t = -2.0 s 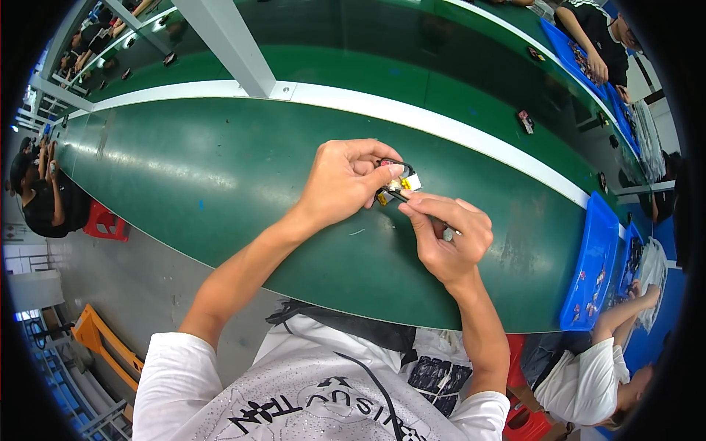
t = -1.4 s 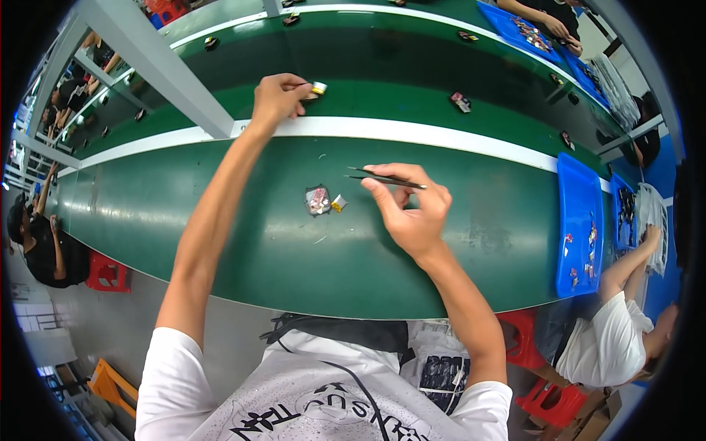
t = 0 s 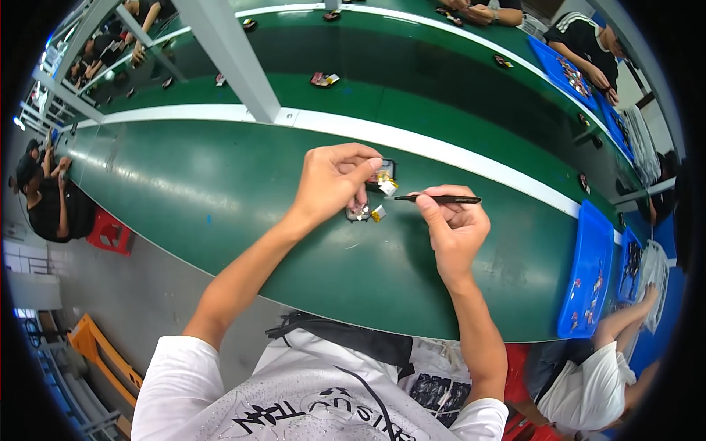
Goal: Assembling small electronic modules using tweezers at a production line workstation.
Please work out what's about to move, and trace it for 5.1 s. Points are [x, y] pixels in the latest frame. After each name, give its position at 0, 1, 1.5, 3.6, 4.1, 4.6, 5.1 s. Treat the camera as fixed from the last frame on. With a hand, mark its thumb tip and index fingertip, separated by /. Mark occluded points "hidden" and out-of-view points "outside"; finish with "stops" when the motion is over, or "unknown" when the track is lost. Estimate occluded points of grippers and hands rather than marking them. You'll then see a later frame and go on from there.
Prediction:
small black electronic module with battery: [383, 174] [392, 194] stops
left hand: [376, 163]/[378, 162] [391, 188]/[394, 179] [390, 184]/[394, 181] [390, 185]/[389, 176] [388, 181]/[390, 177] stops

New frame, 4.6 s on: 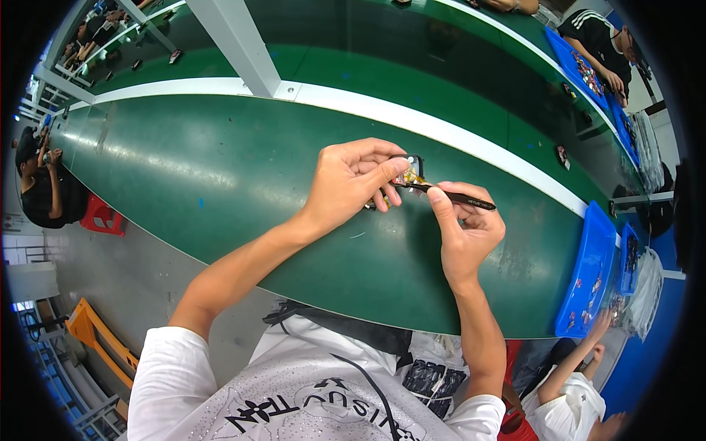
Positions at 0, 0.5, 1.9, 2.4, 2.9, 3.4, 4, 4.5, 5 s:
black tweezers: [455, 196] [452, 196] [429, 207] [422, 191] [413, 206] [420, 201] [459, 180] [449, 188] [448, 188]
small black electronic module with battery: [408, 172] [405, 175] [394, 177] [329, 58] stops
small black electronic module with battery: [563, 157] [563, 157] [563, 157] [563, 157] [563, 157] [549, 125] [379, 161] [394, 173] [398, 176]
left hand: [403, 164]/[405, 158] [400, 165]/[401, 159] [400, 171]/[399, 163] [363, 29]/[334, 24] [525, 120]/[521, 115] [504, 108]/[499, 107] [382, 148]/[382, 151] [391, 172]/[396, 163] [394, 171]/[399, 163]
right hand: [434, 190]/[443, 186] [430, 192]/[438, 185] [411, 199]/[419, 197] [409, 187]/[421, 184] [402, 197]/[412, 195] [407, 200]/[417, 197] [446, 177]/[452, 171] [432, 188]/[443, 181] [430, 189]/[438, 182]

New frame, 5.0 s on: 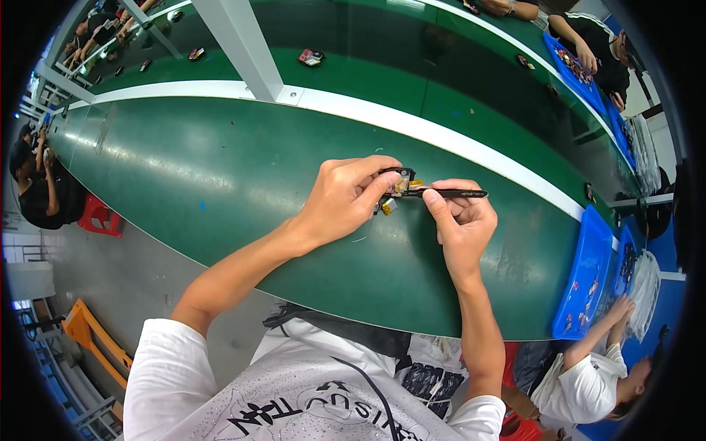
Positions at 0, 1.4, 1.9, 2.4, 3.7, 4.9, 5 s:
black tweezers: [447, 193] [444, 192] [445, 194] [448, 206] [437, 212] [430, 219] [444, 208]
small black electronic module with battery: [400, 183] [394, 182] [393, 182] [394, 178] [392, 181] [407, 189] [418, 170]
left hand: [394, 176]/[398, 167] [396, 181]/[400, 167] [395, 178]/[400, 173] [395, 173]/[401, 172] [388, 169]/[397, 172] [399, 177]/[400, 171] [407, 154]/[405, 147]
right hand: [429, 193]/[436, 187] [433, 190]/[436, 187] [431, 194]/[436, 188] [428, 200]/[437, 194] [414, 205]/[425, 200] [409, 206]/[415, 205] [425, 196]/[435, 195]

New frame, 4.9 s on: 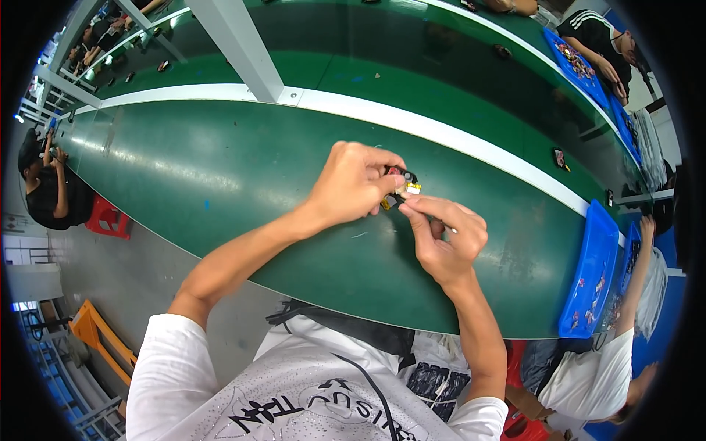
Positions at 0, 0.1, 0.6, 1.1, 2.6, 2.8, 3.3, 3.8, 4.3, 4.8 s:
black tweezers: [430, 216] [444, 204] [456, 185] [446, 186] [444, 191] [447, 189] [447, 189] [452, 198] [446, 211] [446, 206]
small black electronic module with battery: [402, 184] [413, 165] [316, 53] stops
small black electronic module with battery: [386, 204] [386, 204] [386, 204] [370, 206] [394, 180] stops
left hand: [400, 175]/[401, 169] [408, 152]/[406, 146] [371, 76]/[352, 74] [372, 185]/[359, 177] [394, 173]/[395, 170] [394, 173]/[395, 169] [390, 169]/[392, 164] [400, 170]/[411, 175] [396, 168]/[408, 171] [395, 167]/[406, 171]
right hand: [409, 203]/[415, 202] [426, 192]/[435, 191] [439, 180]/[450, 172] [429, 183]/[439, 177] [428, 189]/[435, 185] [432, 186]/[437, 181] [430, 190]/[437, 184] [431, 195]/[439, 189] [421, 201]/[429, 198] [421, 199]/[429, 197]

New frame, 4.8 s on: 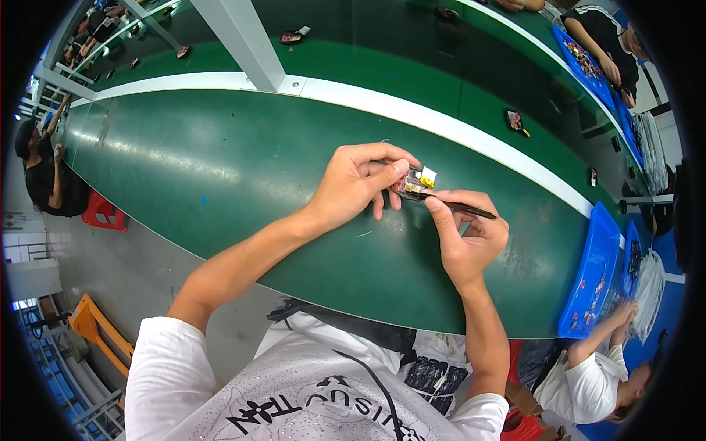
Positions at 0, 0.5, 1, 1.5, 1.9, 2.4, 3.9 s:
black tweezers: [457, 206] [445, 215] [444, 212] [447, 214] [437, 216] [429, 223] [440, 186]
small black electronic module with battery: [411, 183] [406, 189] [409, 186] [412, 184] [406, 183] [408, 188] [305, 43]
small black electronic module with battery: [514, 120] [514, 120] [514, 120] [514, 120] [514, 120] [514, 120] [434, 99]
left hand: [405, 163]/[416, 167] [401, 167]/[409, 173] [401, 164]/[408, 170] [407, 183]/[414, 172] [403, 181]/[408, 171] [401, 176]/[405, 170] [433, 87]/[423, 89]
right hand: [431, 198]/[440, 195] [420, 204]/[429, 202] [420, 203]/[431, 198] [421, 204]/[430, 199] [413, 205]/[422, 204] [410, 208]/[414, 209] [424, 186]/[435, 180]

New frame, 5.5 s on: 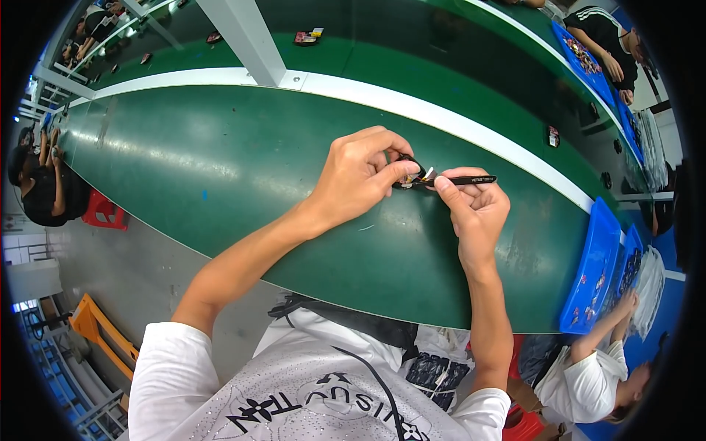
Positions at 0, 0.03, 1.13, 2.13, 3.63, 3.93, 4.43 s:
black tweezers: [458, 181] [458, 181] [463, 197] [469, 188] [473, 194] [467, 199] [473, 197]
small black electronic module with battery: [410, 173] [411, 173] [423, 171] [428, 166] stops
left hand: [410, 165]/[406, 159] [411, 165]/[407, 158] [411, 156]/[418, 151] [414, 167]/[422, 145] stops
right hand: [441, 181]/[446, 174] [441, 181]/[446, 174] [437, 188]/[447, 185] [449, 183]/[457, 176] [449, 187]/[458, 181] stops

